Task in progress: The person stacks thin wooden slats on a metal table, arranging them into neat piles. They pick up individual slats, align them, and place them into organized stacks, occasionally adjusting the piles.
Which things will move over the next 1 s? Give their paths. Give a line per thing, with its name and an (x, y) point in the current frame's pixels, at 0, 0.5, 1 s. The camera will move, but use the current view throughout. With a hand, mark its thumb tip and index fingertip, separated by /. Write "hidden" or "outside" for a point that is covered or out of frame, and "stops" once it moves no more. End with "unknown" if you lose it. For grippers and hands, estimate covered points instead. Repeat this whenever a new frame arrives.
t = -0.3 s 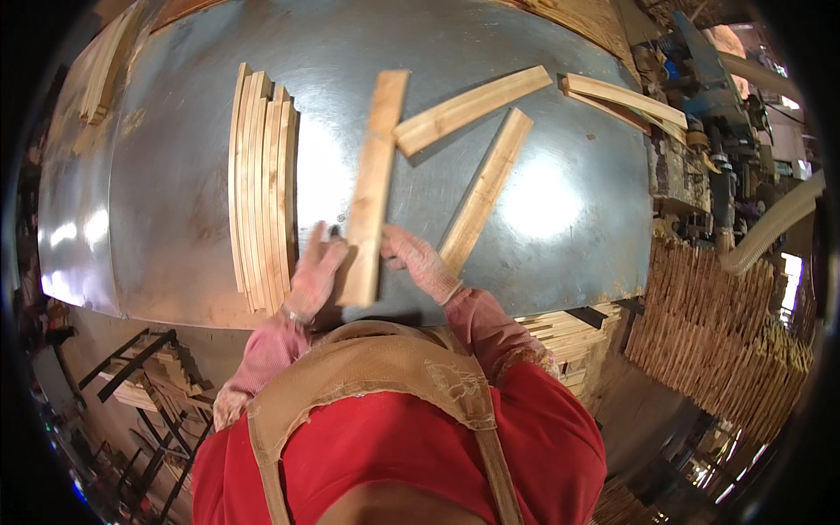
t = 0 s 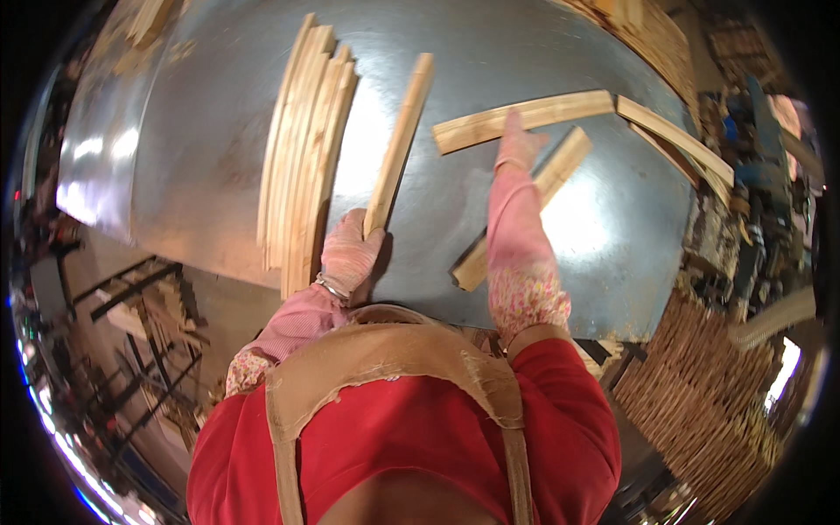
light wooden slat: (399, 142) (323, 177) (323, 177)
light wooden slat: (522, 115) (485, 129) (335, 192)
left hand: (380, 232)/(365, 214) (335, 246)/(292, 207) (315, 238)/(284, 205)
right hand: (513, 115)/(544, 140) (484, 116)/(511, 116) (456, 224)/(487, 208)

